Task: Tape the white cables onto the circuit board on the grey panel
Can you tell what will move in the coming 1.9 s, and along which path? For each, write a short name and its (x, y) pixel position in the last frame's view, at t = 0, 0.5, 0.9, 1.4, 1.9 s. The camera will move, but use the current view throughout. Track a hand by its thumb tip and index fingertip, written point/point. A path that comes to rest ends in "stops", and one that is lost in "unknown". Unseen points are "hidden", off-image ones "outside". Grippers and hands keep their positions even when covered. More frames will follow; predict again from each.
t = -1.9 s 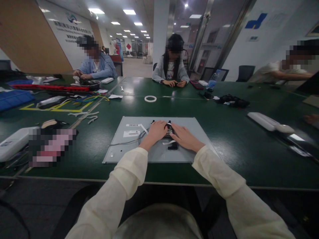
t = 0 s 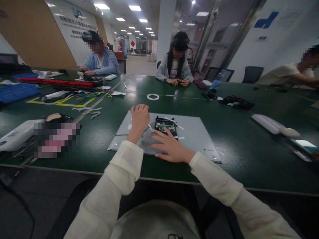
grey flat panel: (164, 136) (190, 132) (211, 129) (234, 134) (241, 136)
circuit board in black frame with cables: (165, 128) (184, 122) (207, 121) (231, 127) (238, 129)
left hand: (147, 112)/(150, 109) (146, 114)/(149, 111) (148, 115)/(150, 112) (150, 116)/(152, 113) (151, 118)/(152, 115)
right hand: (157, 156)/(149, 148) (167, 137)/(164, 130) (183, 123)/(183, 119) (202, 120)/(204, 118) (207, 121)/(210, 119)

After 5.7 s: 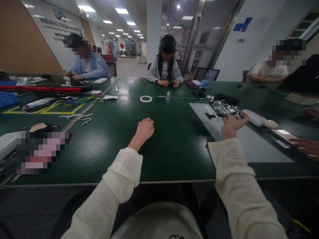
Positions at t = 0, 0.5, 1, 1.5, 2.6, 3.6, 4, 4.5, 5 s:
circuit board in black frame with cables: hidden (164, 122) (160, 129) (159, 132) (156, 131) (154, 133) stops
white tape strip: hidden (148, 121) (138, 125) (138, 125) (138, 130) (134, 133) stops
white tape strip: hidden (171, 114) (165, 121) (159, 126) stops
white tape strip: hidden (170, 133) (166, 140) (164, 142) stops
left hand: (153, 126)/(154, 125) (145, 113)/(147, 107) (158, 124)/(158, 119) (160, 127)/(160, 124) (135, 123)/(139, 122) (135, 124)/(137, 123) (136, 126)/(137, 126) stops

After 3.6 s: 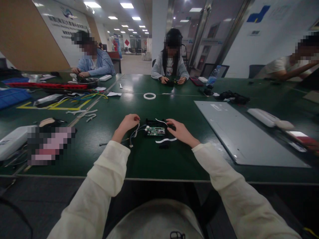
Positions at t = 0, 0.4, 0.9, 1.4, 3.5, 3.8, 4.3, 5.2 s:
circuit board in black frame with cables: (157, 130) (156, 130) (156, 130) (156, 130) (156, 130) (157, 130) (156, 130) (153, 123)
white tape strip: (137, 129) (137, 130) (137, 130) (137, 131) (138, 128) (138, 129) (137, 129) (131, 125)
white tape strip: (166, 140) (166, 140) (166, 140) (166, 140) (166, 140) (166, 140) (166, 140) (164, 132)
left hand: (138, 121)/(140, 120) (139, 123)/(140, 123) (139, 124)/(139, 125) (139, 124)/(140, 124) (157, 135)/(158, 121) (156, 138)/(158, 121) (153, 140)/(155, 119) (151, 133)/(151, 113)
right hand: (168, 129)/(166, 121) (169, 128)/(167, 120) (170, 127)/(168, 119) (156, 122)/(153, 114) (169, 115)/(169, 120) (171, 119)/(170, 120) (172, 119)/(171, 119) (195, 119)/(200, 115)

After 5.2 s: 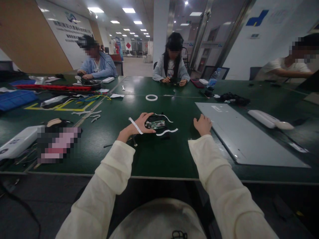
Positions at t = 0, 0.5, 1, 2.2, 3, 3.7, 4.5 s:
grey flat panel: (240, 132) (229, 132) (212, 130) (168, 135) (159, 135) stops
circuit board in black frame with cables: (156, 123) (155, 123) (153, 121) (155, 122) (160, 129) stops
white tape strip: (136, 125) (134, 125) (132, 124) (135, 126) (142, 130) (135, 127) (137, 128)
white tape strip: (167, 131) (166, 130) (164, 128) (165, 131) (168, 134) (170, 137) (170, 138)
right hand: (196, 119)/(202, 116) (193, 117)/(196, 114) (183, 117)/(183, 112) (155, 152)/(150, 152) (158, 147)/(152, 145) (189, 121)/(184, 117) (169, 136)/(168, 116)

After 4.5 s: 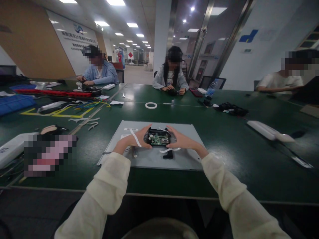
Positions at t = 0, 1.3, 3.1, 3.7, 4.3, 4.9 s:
white tape strip: (136, 137) (138, 139) (157, 137) stops
left hand: (151, 149)/(151, 124) (155, 147)/(154, 126) (165, 133)/(165, 132) (165, 133)/(165, 131) (164, 134)/(162, 123) (165, 134)/(161, 122)
right hand: (168, 148)/(167, 125) (167, 144)/(167, 125) (175, 134)/(173, 134) (176, 133)/(175, 135) (174, 128)/(174, 130) (173, 132)/(173, 133)

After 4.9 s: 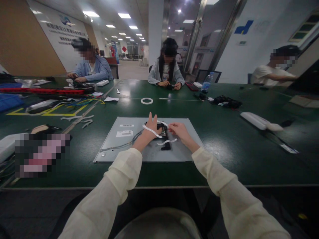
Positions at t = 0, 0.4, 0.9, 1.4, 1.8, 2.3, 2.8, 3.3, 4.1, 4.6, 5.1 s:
white tape strip: (152, 131) (152, 131) (152, 131) (153, 131) (153, 131) (152, 131) (152, 132) (150, 130) (154, 147) stops
white tape strip: (167, 141) (167, 141) (167, 141) (167, 141) (167, 141) (167, 141) (166, 142) (164, 136) (167, 141) stops
left hand: (160, 129)/(156, 116) (160, 128)/(161, 125) (160, 128)/(160, 122) (160, 128)/(160, 124) (160, 128)/(160, 126) (159, 128)/(160, 125) (158, 127)/(157, 122) (159, 123)/(160, 117) (163, 139)/(160, 142) (158, 142)/(155, 143) (157, 142)/(155, 145)
right hand: (168, 126)/(168, 127) (168, 128)/(168, 129) (168, 128)/(168, 129) (168, 129)/(168, 130) (168, 129)/(169, 131) (170, 131)/(172, 127) (168, 136)/(170, 140) (168, 135)/(170, 138) (170, 139)/(169, 137) (177, 136)/(177, 133) (162, 158)/(157, 153)

